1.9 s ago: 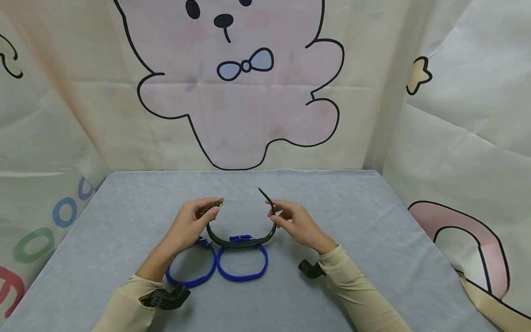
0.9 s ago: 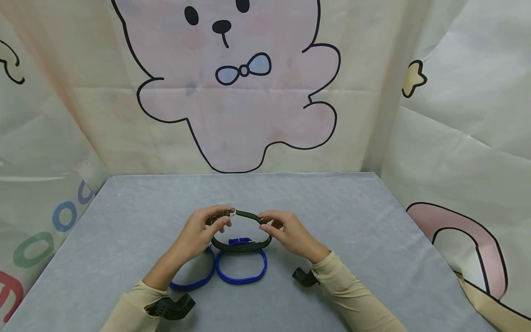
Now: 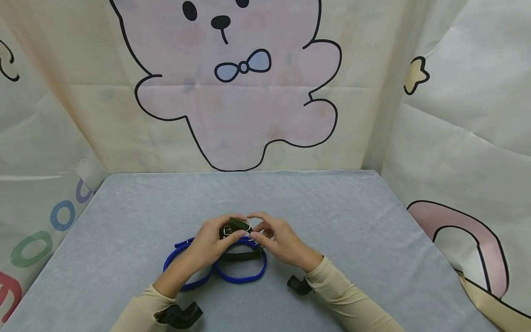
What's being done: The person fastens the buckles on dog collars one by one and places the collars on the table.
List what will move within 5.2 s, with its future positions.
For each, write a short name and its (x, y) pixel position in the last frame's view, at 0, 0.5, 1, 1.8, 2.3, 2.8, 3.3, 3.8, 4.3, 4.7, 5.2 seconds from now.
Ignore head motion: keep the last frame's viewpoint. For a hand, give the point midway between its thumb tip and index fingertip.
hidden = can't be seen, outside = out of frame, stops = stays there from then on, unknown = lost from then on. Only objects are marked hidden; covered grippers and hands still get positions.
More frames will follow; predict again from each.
left hand: (250, 229) (254, 240) (247, 228) (246, 225) (245, 220) (249, 229) (251, 232) (255, 238) (253, 231) stops
right hand: (251, 227) (248, 234) (255, 224) (257, 226) (253, 224) (250, 228) (252, 232) (254, 227) (264, 213) (260, 217) (259, 219)

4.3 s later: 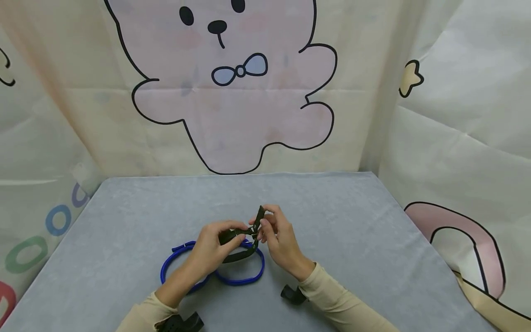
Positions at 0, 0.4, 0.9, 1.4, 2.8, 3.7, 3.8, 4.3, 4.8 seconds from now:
right hand: (262, 216) (258, 220) (256, 222) (253, 226) (253, 224) (255, 225) (254, 228) (250, 230) (247, 232)

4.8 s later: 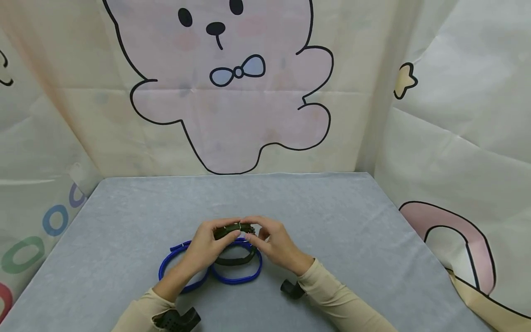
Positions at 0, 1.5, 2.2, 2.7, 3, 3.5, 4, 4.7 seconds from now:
dark green dog collar: (235, 243) (251, 229) (253, 228) (255, 232) (263, 233) (274, 238) (281, 246) (286, 251)
left hand: (245, 227) (239, 224) (241, 229) (246, 231) (255, 233) (267, 238) (272, 245) (278, 253)
right hand: (245, 231) (269, 214) (268, 216) (269, 219) (277, 221) (287, 228) (293, 235) (299, 243)

